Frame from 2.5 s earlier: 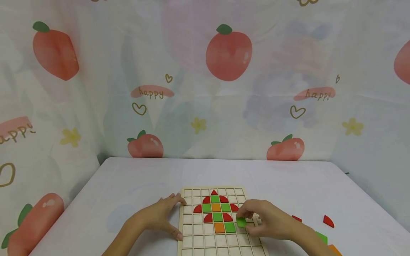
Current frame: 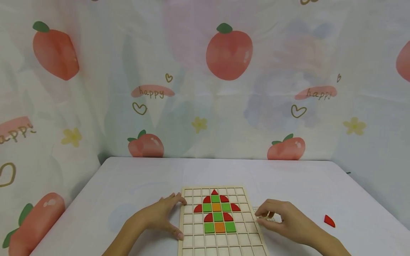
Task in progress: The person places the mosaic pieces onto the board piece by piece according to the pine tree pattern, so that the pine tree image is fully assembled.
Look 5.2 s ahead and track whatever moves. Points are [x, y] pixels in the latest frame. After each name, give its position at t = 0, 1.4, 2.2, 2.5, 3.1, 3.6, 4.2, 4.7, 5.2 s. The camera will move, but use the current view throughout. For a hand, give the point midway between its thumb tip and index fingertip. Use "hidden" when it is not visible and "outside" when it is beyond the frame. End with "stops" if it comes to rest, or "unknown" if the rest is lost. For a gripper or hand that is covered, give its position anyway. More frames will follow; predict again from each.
green square tile: hidden [320, 237] [319, 235] [315, 233] [293, 227] [273, 227] [245, 235] [229, 240] [220, 241]
right hand: [264, 219] [322, 232] [324, 234] [320, 233] [298, 228] [278, 228] [250, 236] [234, 240] [227, 240]

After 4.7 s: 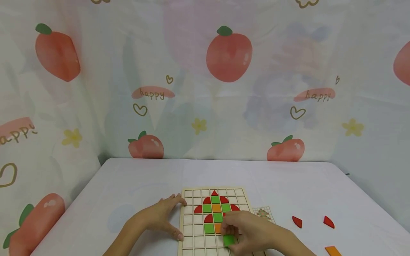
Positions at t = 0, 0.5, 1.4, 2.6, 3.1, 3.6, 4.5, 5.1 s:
green square tile: [229, 240] [220, 241] stops
orange square tile: [333, 252] [333, 252] [333, 252] [333, 252] [330, 251] [322, 247] [274, 238] [253, 240]
right hand: [234, 241] [227, 240] [268, 232] [330, 243] [336, 249] [326, 245] [281, 238] [259, 240]

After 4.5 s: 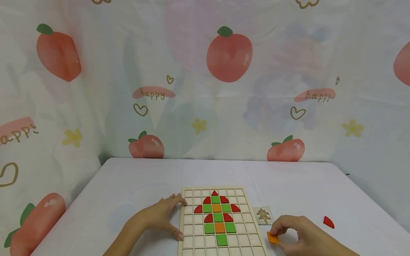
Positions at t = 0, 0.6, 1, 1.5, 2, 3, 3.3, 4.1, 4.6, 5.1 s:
orange square tile: [274, 238] [253, 239] [239, 245] [225, 252] stops
red quarter-circle tile: [329, 223] [329, 223] [329, 223] [329, 223] [329, 223] [329, 223] [329, 223] [329, 223] [328, 220] [321, 216]
right hand: [281, 238] [259, 240] [245, 245] [233, 255] [235, 251] [275, 212] [294, 203] [328, 212] [333, 219] [326, 218]

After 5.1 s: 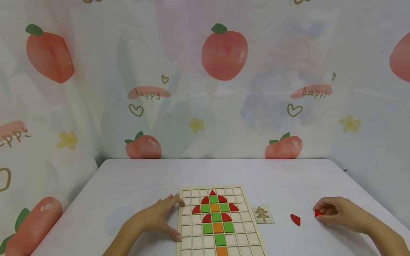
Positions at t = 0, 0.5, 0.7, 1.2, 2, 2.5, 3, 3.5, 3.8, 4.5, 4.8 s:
red quarter-circle tile: [319, 213] [311, 213] [305, 209] [282, 212] [247, 226] [238, 227] stops
right hand: [324, 214] [316, 214] [308, 211] [288, 212] [252, 227] [244, 228] [260, 220] [286, 218] [296, 220] stops

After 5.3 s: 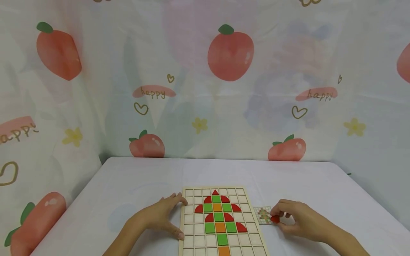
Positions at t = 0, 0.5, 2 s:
red quarter-circle tile: [275, 219] [258, 219] [205, 229]
right hand: [281, 221] [265, 221] [214, 230]

